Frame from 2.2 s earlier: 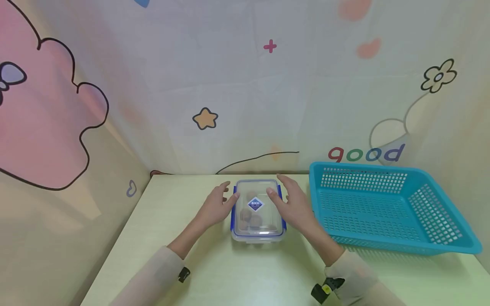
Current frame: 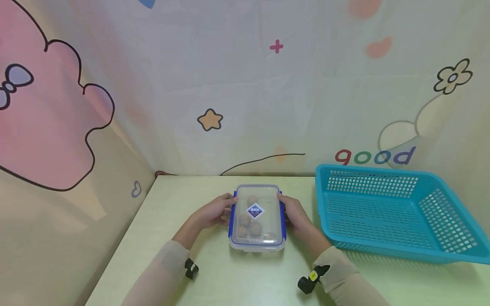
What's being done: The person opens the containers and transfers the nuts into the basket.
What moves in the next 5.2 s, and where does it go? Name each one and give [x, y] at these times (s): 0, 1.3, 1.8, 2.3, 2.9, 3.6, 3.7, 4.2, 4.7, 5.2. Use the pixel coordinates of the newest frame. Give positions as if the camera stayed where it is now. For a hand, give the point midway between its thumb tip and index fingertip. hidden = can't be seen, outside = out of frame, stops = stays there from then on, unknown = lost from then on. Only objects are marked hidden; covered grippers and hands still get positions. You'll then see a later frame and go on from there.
left hand: [242, 197] [242, 198] [243, 197] [241, 195] [239, 200] [235, 193] [235, 192] [240, 202] stops
right hand: [276, 195] [281, 193] [277, 198] [276, 198] [277, 197] [279, 195] [280, 194] [280, 204] stops

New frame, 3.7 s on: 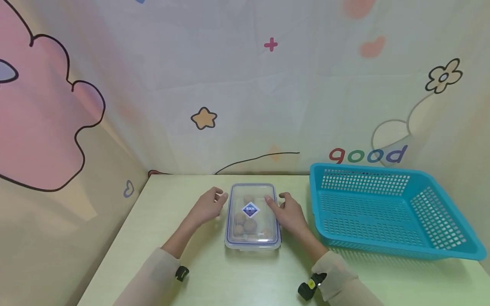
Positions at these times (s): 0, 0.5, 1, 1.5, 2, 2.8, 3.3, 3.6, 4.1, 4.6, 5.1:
clear plastic lid with blue seal: [253, 214] [253, 214] [253, 214] [253, 211] [245, 201] [224, 167] [214, 169] [210, 173] [196, 185] [179, 197] [176, 206]
left hand: [230, 191] [235, 201] [236, 207] [234, 205] [225, 191] [201, 163] [191, 159] [191, 164] [182, 177] [167, 187] [164, 196]
right hand: [274, 193] [275, 203] [275, 207] [275, 204] [270, 196] [253, 175] [251, 171] [246, 173] [228, 184] [211, 198] [206, 207]

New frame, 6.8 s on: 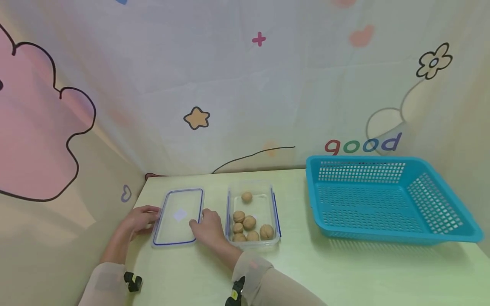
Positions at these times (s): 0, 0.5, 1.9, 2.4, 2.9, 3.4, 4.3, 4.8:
left hand: [168, 209] [168, 200] [234, 185] stops
right hand: [204, 212] [201, 205] [244, 192] [246, 190] [246, 192] [247, 193] stops

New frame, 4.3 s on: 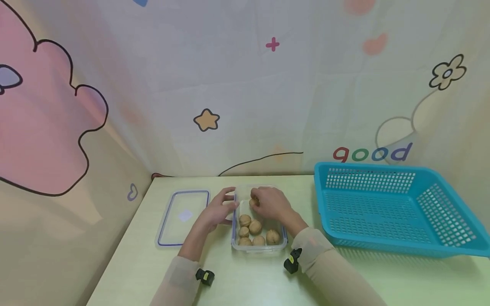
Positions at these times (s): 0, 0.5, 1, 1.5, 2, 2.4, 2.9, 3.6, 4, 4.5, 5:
walnut: [253, 202] [253, 202] [253, 202] [252, 201] [269, 196] [301, 181] [328, 178] [330, 195] [330, 199] [343, 209] [343, 209]
right hand: [256, 199] [256, 200] [255, 198] [253, 200] [268, 197] [297, 183] [325, 177] [324, 193] [325, 197] [324, 194] [305, 187]

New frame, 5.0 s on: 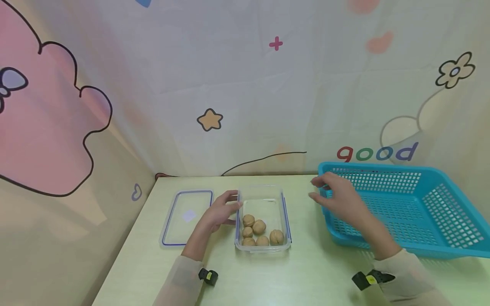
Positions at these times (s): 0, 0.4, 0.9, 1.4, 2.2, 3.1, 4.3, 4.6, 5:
walnut: [249, 220] [249, 220] [249, 220] [249, 220] [251, 222] [258, 214] [338, 200] [340, 203] [339, 206]
right hand: [309, 187] [270, 200] [250, 209] [251, 215] [252, 218] [259, 211] [333, 196] [334, 200] [334, 204]

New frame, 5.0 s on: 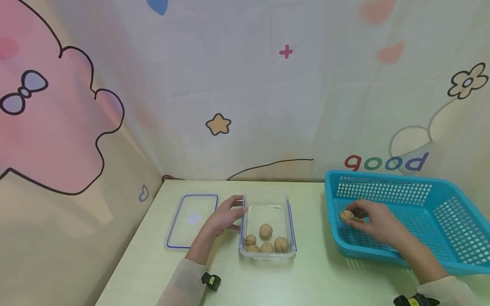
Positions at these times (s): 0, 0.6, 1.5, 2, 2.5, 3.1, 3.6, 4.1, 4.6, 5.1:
right hand: [340, 213] [340, 215] [321, 203] [278, 210] [263, 215] [264, 217] [265, 222] stops

